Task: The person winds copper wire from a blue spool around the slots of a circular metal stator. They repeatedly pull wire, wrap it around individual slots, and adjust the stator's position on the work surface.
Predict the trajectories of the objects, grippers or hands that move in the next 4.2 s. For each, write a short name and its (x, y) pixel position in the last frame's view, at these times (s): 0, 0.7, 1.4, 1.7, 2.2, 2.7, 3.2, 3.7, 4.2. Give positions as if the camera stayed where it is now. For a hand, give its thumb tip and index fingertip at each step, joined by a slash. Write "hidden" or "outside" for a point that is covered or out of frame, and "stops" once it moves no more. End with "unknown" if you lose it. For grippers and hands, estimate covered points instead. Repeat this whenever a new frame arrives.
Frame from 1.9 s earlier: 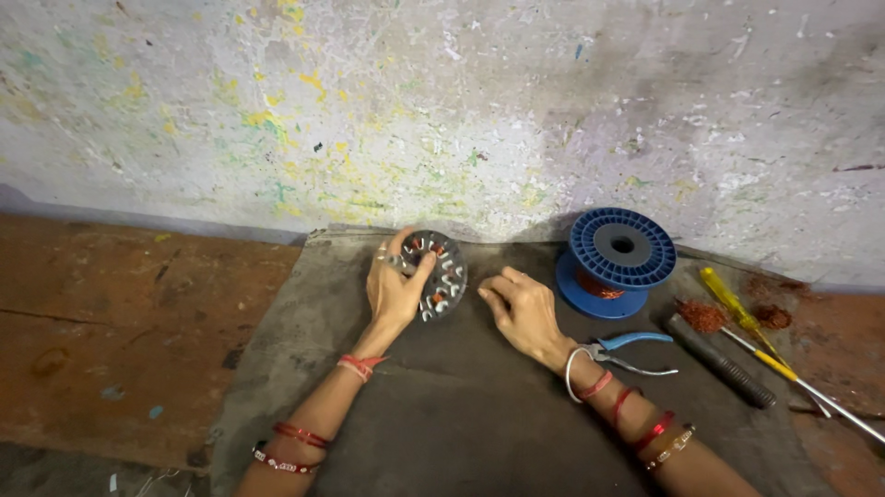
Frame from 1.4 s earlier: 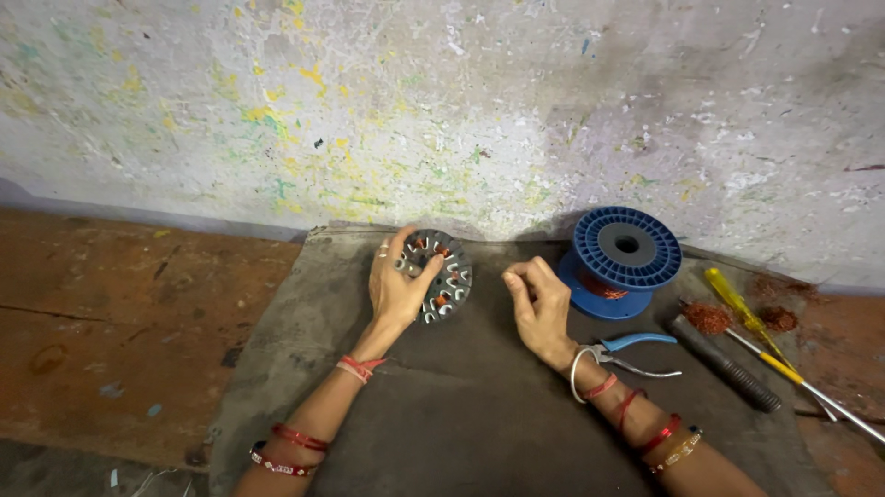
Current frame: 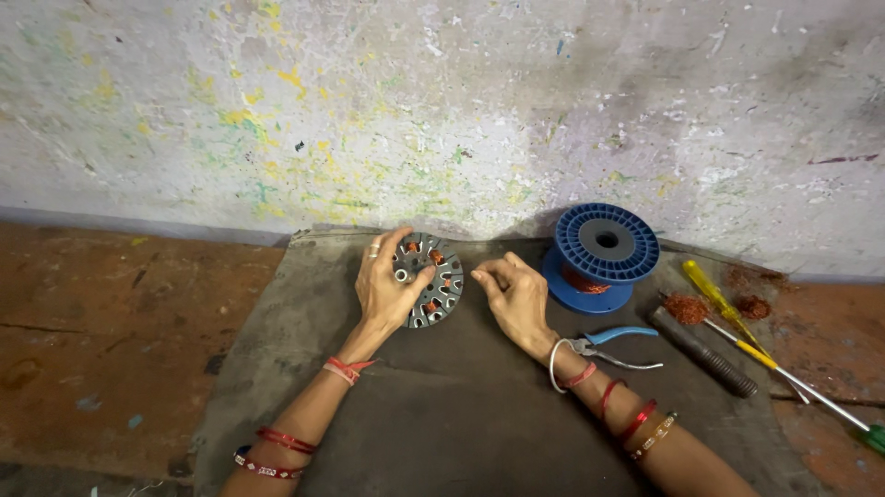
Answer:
thin copper wire strand: (467, 273) (473, 269) hidden hidden hidden (506, 303) (504, 298) hidden hidden
left hand: (431, 270)/(408, 229) (419, 251)/(396, 231) (445, 273)/(442, 247) (483, 308)/(470, 256) (490, 321)/(481, 313) (485, 310)/(487, 299) (479, 304)/(484, 294) (474, 305)/(481, 300) (510, 370)/(513, 373)
right hand: (476, 273)/(482, 269) (490, 266)/(494, 267) (504, 269)/(506, 272) (475, 301)/(473, 295) (555, 246)/(595, 210) (563, 265)/(587, 216) (572, 268)/(588, 228) (498, 296)/(482, 260) (474, 307)/(470, 296)

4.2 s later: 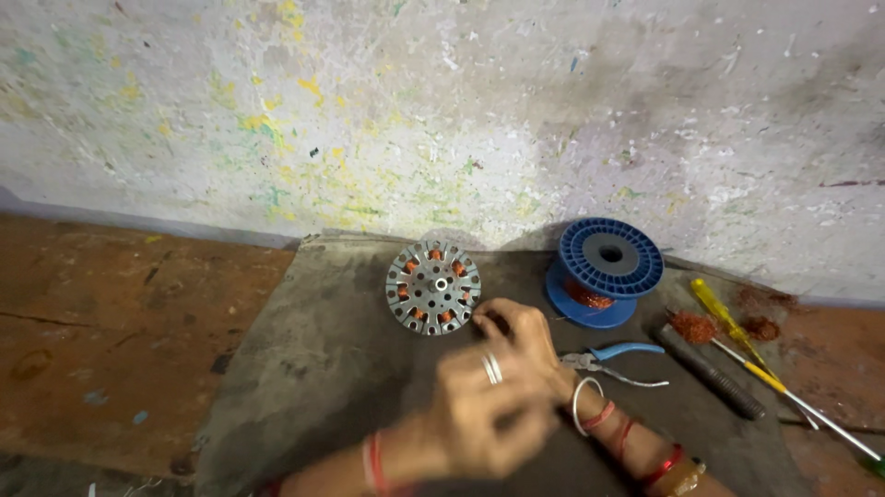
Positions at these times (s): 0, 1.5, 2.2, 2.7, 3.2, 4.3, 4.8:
circular metal stator: (433, 287) (433, 287) (415, 280) (427, 294) stops
left hand: (520, 389)/(523, 392) (481, 310)/(466, 274) (418, 263)/(401, 252) (436, 286)/(409, 243) (504, 351)/(501, 289) (499, 345)/(497, 336) (490, 339)/(503, 326)
right hand: (481, 323)/(477, 311) (488, 300)/(490, 296) (497, 298)/(499, 295) (532, 285)/(531, 287) (499, 312)/(500, 305) (569, 278)/(598, 215) (586, 288)/(600, 242)

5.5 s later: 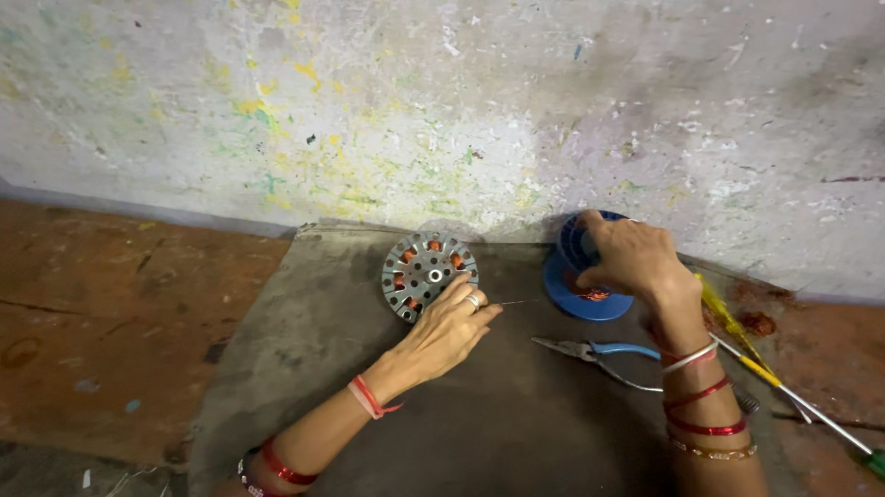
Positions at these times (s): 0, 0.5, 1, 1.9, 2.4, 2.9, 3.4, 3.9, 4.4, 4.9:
thin copper wire strand: (514, 302) hidden hidden (474, 281) (469, 288) hidden hidden hidden hidden hidden
left hand: (485, 327)/(498, 306) (456, 282)/(422, 234) (442, 280)/(424, 235) (424, 264)/(417, 238) (433, 267)/(418, 231) (430, 263)/(414, 232) (425, 258)/(412, 241) stops
right hand: (580, 282)/(592, 218) (486, 282)/(483, 268) (483, 297)/(484, 289) (486, 293)/(488, 272) (476, 293)/(479, 283) (478, 298)/(478, 293) (482, 301)/(483, 298) (522, 273)/(521, 274) (516, 277)/(538, 253) (480, 304)/(470, 263)

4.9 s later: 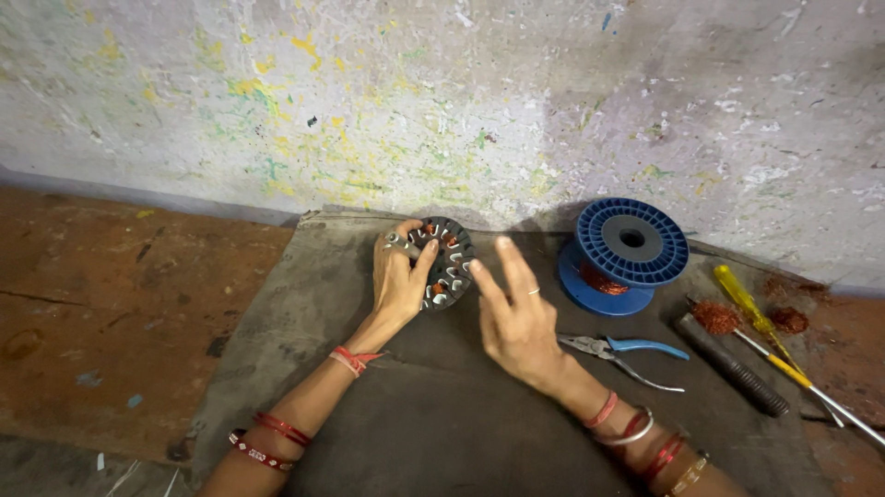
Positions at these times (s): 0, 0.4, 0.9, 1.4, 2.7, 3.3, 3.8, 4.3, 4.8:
thin copper wire strand: hidden (477, 279) (496, 273) (517, 261) hidden hidden hidden hidden hidden
left hand: (434, 243)/(418, 226) (435, 244)/(420, 227) (435, 245)/(419, 226) (439, 251)/(420, 224) (436, 243)/(419, 229) (438, 244)/(418, 226) (438, 255)/(424, 224) (436, 241)/(423, 259) (438, 242)/(427, 253)
right hand: (490, 296)/(481, 254) (483, 285)/(483, 275) (513, 267)/(509, 269) (537, 254)/(529, 256) (487, 287)/(489, 278) (510, 273)/(511, 269) (522, 261)/(522, 261) (531, 261)/(528, 262) (500, 289)/(536, 237)

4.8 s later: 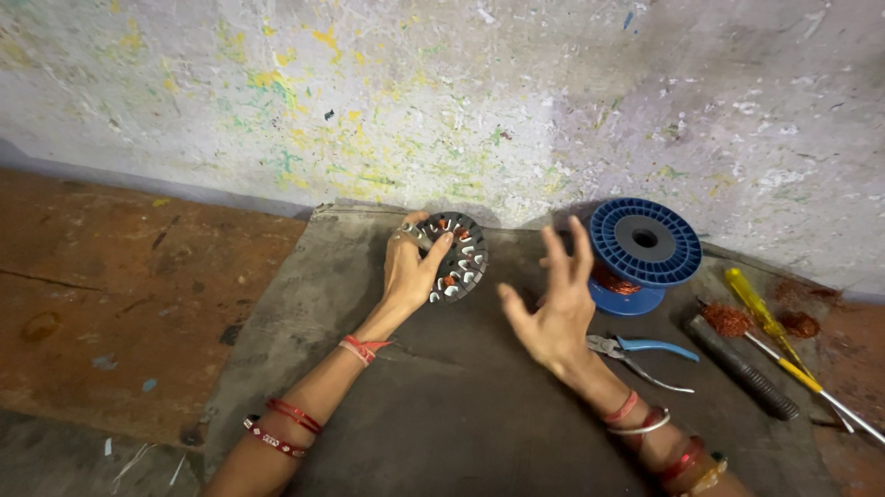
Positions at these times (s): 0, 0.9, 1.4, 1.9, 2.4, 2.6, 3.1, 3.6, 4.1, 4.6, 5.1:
blue spool of copper wire: (636, 257) (636, 257) (639, 257) (643, 256) (642, 254) (633, 248) (633, 251) (630, 253) (633, 253) (632, 253) (616, 253)
thin copper wire strand: hidden hidden hidden hidden (564, 324) (557, 321) (564, 314) (560, 312) (557, 311) (553, 309) hidden
left hand: (448, 238)/(435, 249) (549, 353)/(558, 312) (597, 331)/(599, 299) (560, 347)/(551, 346) (537, 355)/(526, 350) (534, 338)/(522, 336) (546, 328)/(523, 330) (541, 324)/(522, 327) (537, 323)/(523, 324) (537, 318)/(523, 319) (512, 303)/(519, 300)
right hand: (510, 286)/(548, 234) (594, 192)/(594, 179) (626, 207)/(629, 201) (595, 237)/(637, 213) (587, 238)/(632, 206) (632, 278)/(633, 224) (630, 282)/(639, 223) (618, 280)/(625, 200) (580, 254)/(613, 208) (576, 247)/(615, 191) (573, 258)/(606, 211)

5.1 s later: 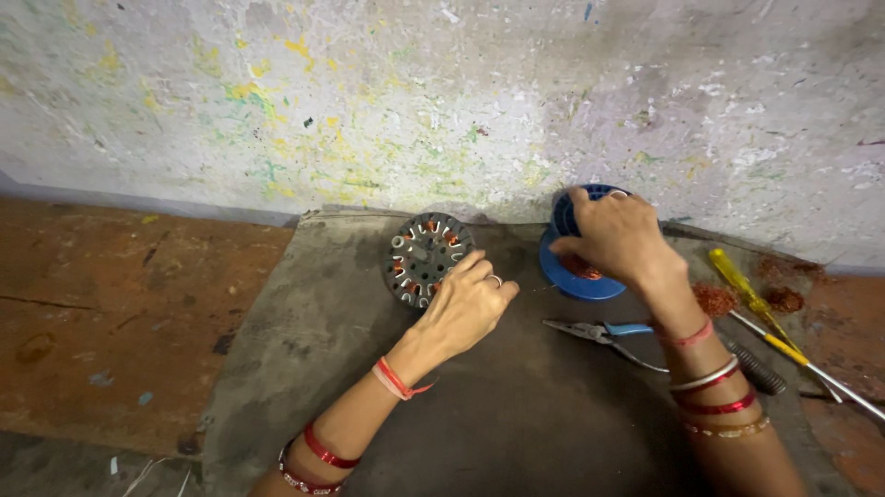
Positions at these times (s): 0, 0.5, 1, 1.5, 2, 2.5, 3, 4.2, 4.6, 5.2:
blue spool of copper wire: (595, 242) (584, 241) stops
thin copper wire strand: hidden hidden hidden hidden hidden (477, 285) hidden (499, 260) (488, 266) (471, 274)
left hand: (496, 297)/(503, 294) (487, 292)/(501, 284) (492, 290)/(512, 267) (512, 286)/(524, 265) (451, 236)/(426, 193) (458, 246)/(436, 209) (453, 242)/(429, 209) (436, 229)/(424, 211) stops
right hand: (554, 249)/(584, 201) (548, 256)/(566, 195) (534, 251)/(568, 215) (546, 265)/(541, 211) (488, 297)/(486, 273) (481, 292)/(483, 278) (493, 274)/(494, 270) (505, 276)/(521, 244) (477, 284)/(474, 242) (481, 280)/(479, 273)

